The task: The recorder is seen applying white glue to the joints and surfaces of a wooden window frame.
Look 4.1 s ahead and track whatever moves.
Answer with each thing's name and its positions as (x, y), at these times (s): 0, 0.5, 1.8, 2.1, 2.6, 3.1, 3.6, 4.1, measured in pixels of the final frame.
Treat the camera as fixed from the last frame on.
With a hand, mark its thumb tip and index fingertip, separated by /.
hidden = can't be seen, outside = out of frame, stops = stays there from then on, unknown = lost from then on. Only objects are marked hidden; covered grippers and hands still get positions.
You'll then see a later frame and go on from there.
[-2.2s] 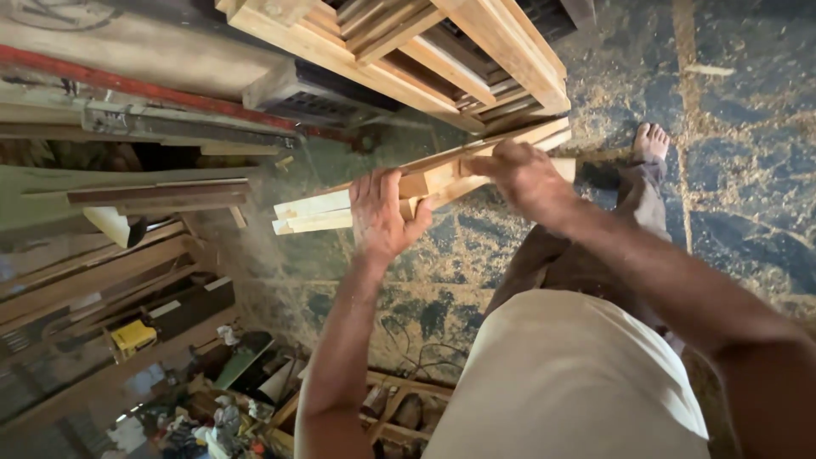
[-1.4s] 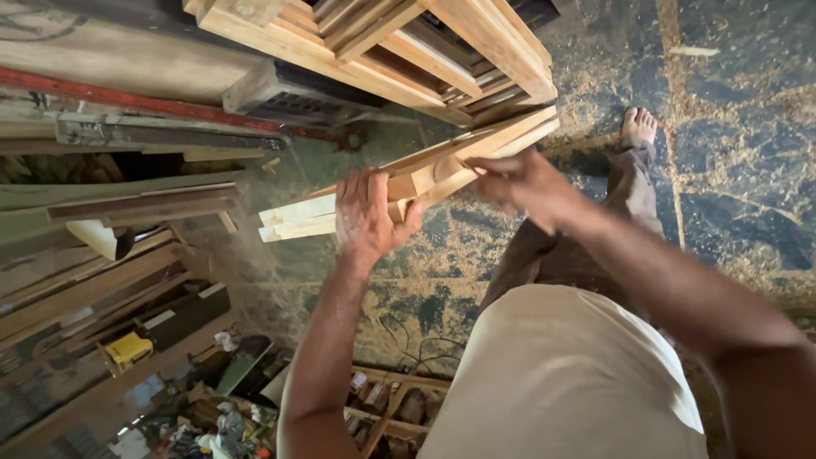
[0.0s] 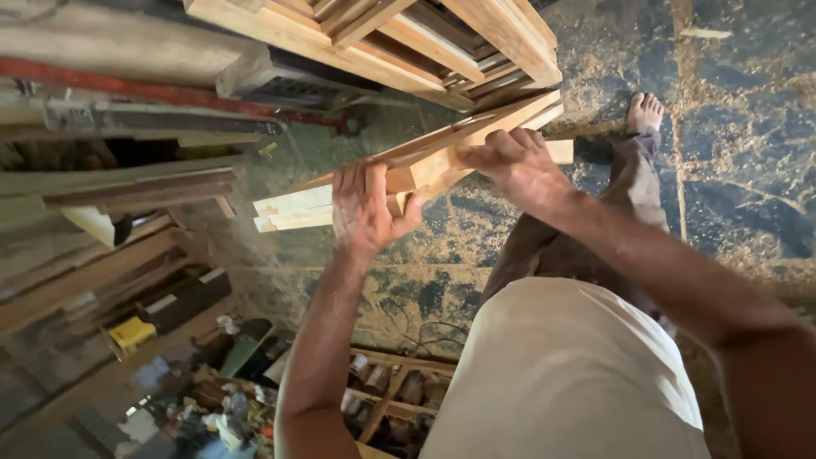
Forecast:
flat wooden glue stick: (516, 153) (469, 224) (483, 193) (485, 198) (495, 159) (495, 161) (442, 201) (459, 207)
right hand: (488, 170)/(459, 156) (458, 227)/(440, 201) (469, 185)/(448, 155) (462, 191)/(442, 166) (465, 181)/(443, 161) (478, 178)/(463, 147) (429, 216)/(428, 169) (440, 200)/(421, 170)

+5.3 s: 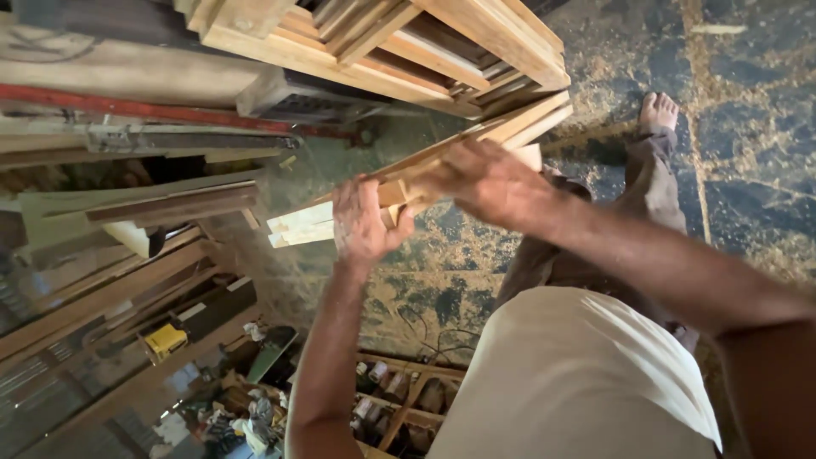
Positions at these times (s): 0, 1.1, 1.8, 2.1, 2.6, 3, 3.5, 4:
flat wooden glue stick: (485, 167) (724, 180) (723, 168) (702, 146) (446, 147) hidden hidden hidden
light wooden window frame: (414, 195) (445, 184) (443, 179) (426, 186) (344, 243) (363, 227) (428, 180) (458, 178)
light wooden window frame: (398, 176) (416, 172) (413, 170) (410, 170) (387, 174) (425, 111) (419, 134) (433, 144)
left hand: (408, 204)/(381, 181) (416, 211)/(386, 185) (413, 203)/(383, 173) (429, 203)/(385, 160) (399, 230)/(350, 184) (378, 233)/(342, 185) (363, 239)/(346, 211) (381, 248)/(363, 229)
right hand: (456, 171)/(414, 179) (726, 187)/(704, 169) (725, 174)/(708, 154) (698, 153)/(702, 122) (439, 170)/(432, 148) unknown

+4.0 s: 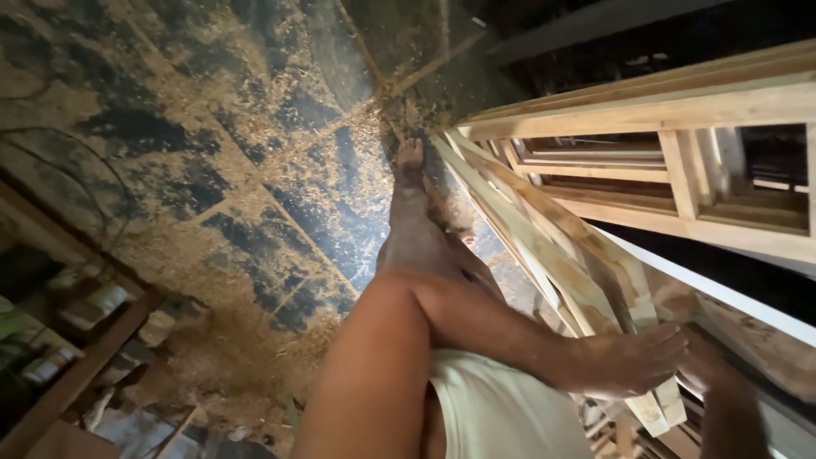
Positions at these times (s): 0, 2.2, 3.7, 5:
flat wooden glue stick: hidden hidden (578, 397) (543, 336)
light wooden window frame: (561, 280) hidden (634, 432) (582, 342)
light wooden window frame: (593, 252) (658, 153) stops
left hand: (622, 365)/(665, 363) outside outside (571, 352)/(567, 335)

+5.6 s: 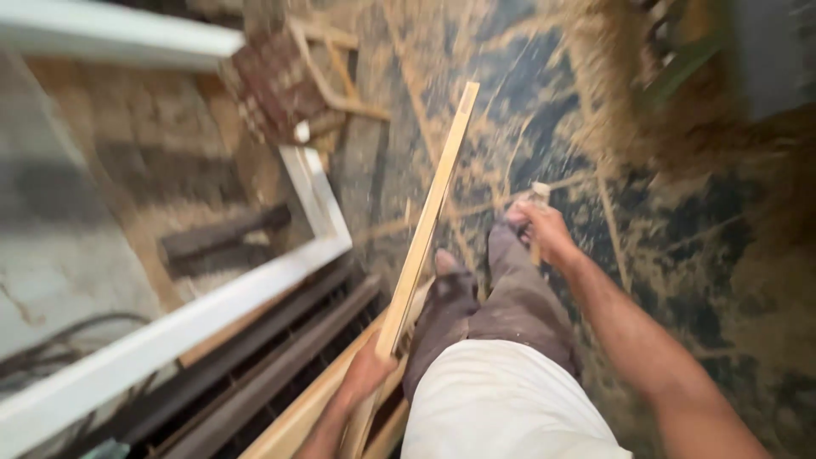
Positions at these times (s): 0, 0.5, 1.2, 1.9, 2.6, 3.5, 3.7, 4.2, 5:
flat wooden glue stick: (537, 219) (675, 44) outside outside outside outside outside outside outside
light wooden window frame: (408, 280) (488, 109) outside outside outside outside outside outside outside
left hand: (394, 358)/(389, 325) (346, 312)/(353, 275) outside outside outside outside outside outside outside
right hand: (523, 205)/(517, 207) outside outside outside outside outside outside outside outside

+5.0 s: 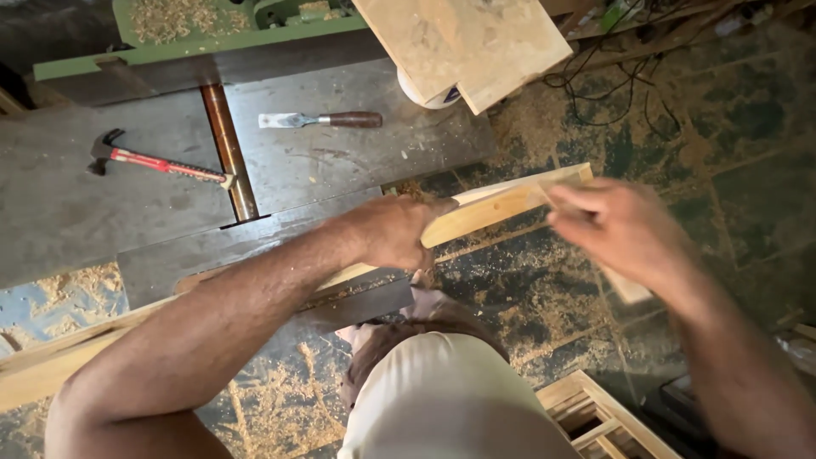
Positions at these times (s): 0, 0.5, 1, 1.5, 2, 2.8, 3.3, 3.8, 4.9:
flat wooden glue stick: (593, 245) (598, 261) (611, 246) (609, 235) (599, 250) (689, 175) (549, 244) (585, 279) (671, 183)
light wooden window frame: (319, 280) (322, 285) (326, 278) (328, 284) (324, 297) (328, 286) stops
left hand: (428, 265)/(449, 200) (428, 272)/(448, 204) (431, 263)/(450, 198) (428, 270)/(448, 202) (428, 277)/(451, 209) (429, 285)/(451, 211) (432, 278)/(452, 209) (429, 276)/(454, 209) (421, 278)/(448, 208)
right hand: (549, 233)/(546, 201) (552, 243)/(550, 211) (579, 228)/(584, 191) (585, 221)/(587, 193) (562, 242)/(562, 208) (654, 210)/(609, 180) (531, 255)/(539, 208) (547, 255)/(548, 216) (643, 218)/(590, 188)

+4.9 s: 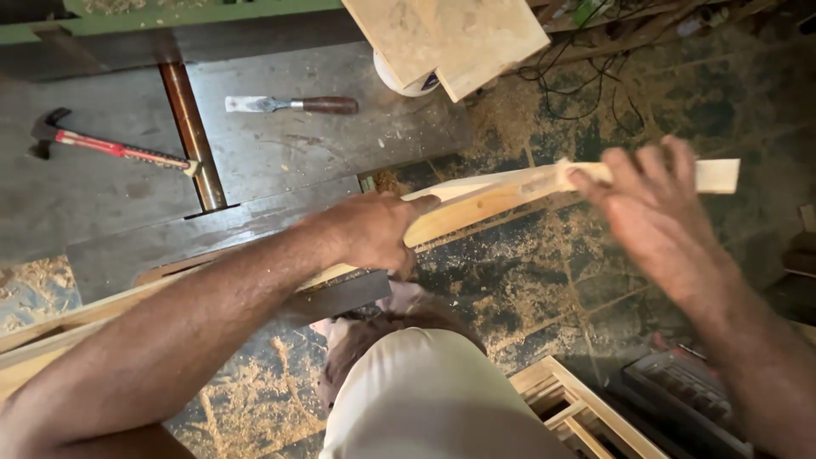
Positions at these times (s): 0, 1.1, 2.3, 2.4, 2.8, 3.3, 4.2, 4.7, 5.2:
flat wooden glue stick: (648, 176) (602, 210) (606, 227) (602, 203) (658, 158) (532, 241) (555, 239) (550, 197) (662, 163)
left hand: (404, 269)/(431, 197) (408, 268)/(428, 193) (408, 265)/(428, 189) (406, 264)/(428, 189) (400, 261)/(427, 187) (405, 250)/(428, 189) (408, 255)/(430, 192) (410, 253)/(432, 193) (403, 248)/(430, 185)
right hand: (620, 210)/(571, 180) (585, 218)/(578, 194) (580, 214)/(577, 192) (578, 212)/(574, 186) (627, 195)/(581, 166) (516, 240)/(527, 199) (529, 227)/(529, 198) (548, 227)/(525, 195) (633, 195)/(590, 168)

